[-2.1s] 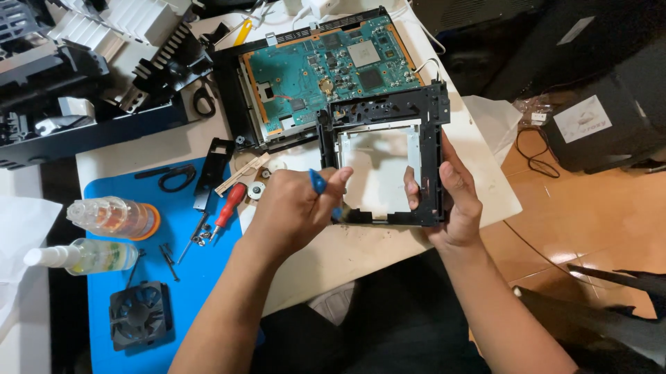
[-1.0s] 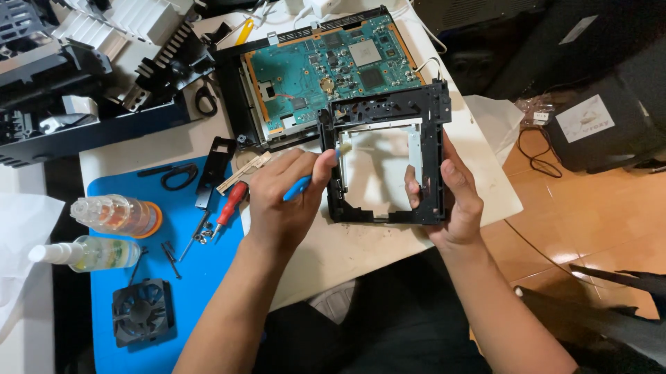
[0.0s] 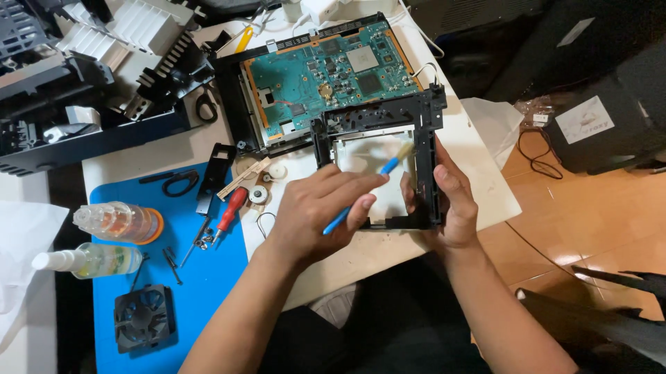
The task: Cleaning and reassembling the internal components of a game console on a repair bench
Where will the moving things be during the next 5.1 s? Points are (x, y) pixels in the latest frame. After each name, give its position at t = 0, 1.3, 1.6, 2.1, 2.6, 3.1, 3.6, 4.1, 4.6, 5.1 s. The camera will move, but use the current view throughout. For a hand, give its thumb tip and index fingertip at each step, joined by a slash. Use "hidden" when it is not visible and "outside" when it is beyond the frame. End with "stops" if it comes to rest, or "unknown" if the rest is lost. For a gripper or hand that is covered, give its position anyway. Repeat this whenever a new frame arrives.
black plastic disc drive frame: (379, 163) (381, 163) (382, 163) (381, 165) (380, 169) (379, 165) (374, 174) (392, 191) (372, 203) (361, 208)
blue-handled brush: (367, 190) (362, 213) (332, 206) (270, 156) (282, 144) (287, 142) (286, 141) (289, 137) (260, 196) (262, 205)
left hand: (371, 194)/(384, 181) (373, 196)/(366, 228) (348, 179)/(327, 216) (256, 134)/(287, 153) (313, 148)/(302, 136) (319, 147)/(305, 135) (300, 143)/(304, 131) (290, 156)/(299, 121) (263, 228)/(270, 207) (263, 231)/(269, 211)
right hand: (437, 171)/(424, 133) (440, 163)/(426, 129) (440, 164)/(426, 128) (432, 167)/(423, 134) (440, 167)/(424, 142) (437, 166)/(426, 136) (426, 170)/(430, 142) (434, 172)/(439, 157) (421, 174)/(417, 160) (401, 180)/(407, 174)

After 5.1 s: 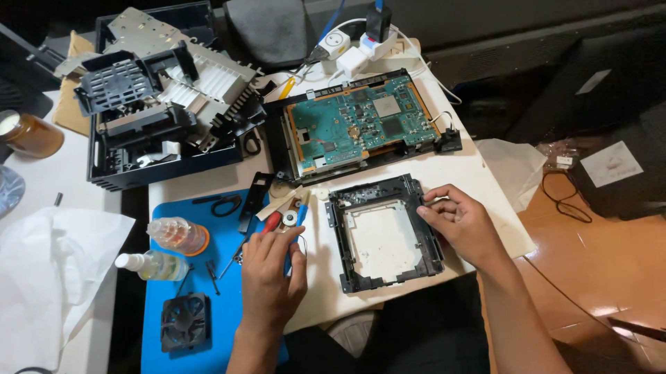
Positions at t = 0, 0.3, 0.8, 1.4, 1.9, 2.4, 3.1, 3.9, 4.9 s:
white paper tissue: (60, 272) (60, 272) (60, 272) (60, 272) (60, 272) (60, 272) (48, 266) outside (333, 303)
left hand: (297, 249)/(303, 232) (308, 244)/(308, 231) (299, 245)/(300, 226) (295, 245)/(299, 233) (289, 246)/(299, 236) (76, 302)/(69, 292) (73, 303)/(25, 284) (7, 321)/outside (288, 292)/(291, 272)
right hand: (422, 211)/(427, 205) (423, 210)/(430, 207) (419, 215)/(425, 207) (418, 219)/(420, 206) (418, 216)/(418, 210) (396, 225)/(397, 221) (53, 315)/(52, 302) outside (369, 307)/(357, 284)

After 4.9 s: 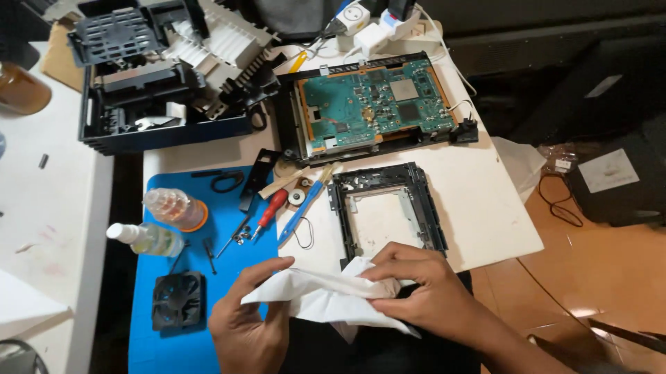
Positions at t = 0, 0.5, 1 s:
white paper tissue: (331, 296) (351, 271) (348, 293)
left hand: (284, 283)/(288, 262) (294, 263)/(291, 242) (327, 257)/(324, 252)
right hand: (369, 302)/(359, 278) (365, 271)/(360, 254) (361, 297)/(359, 284)

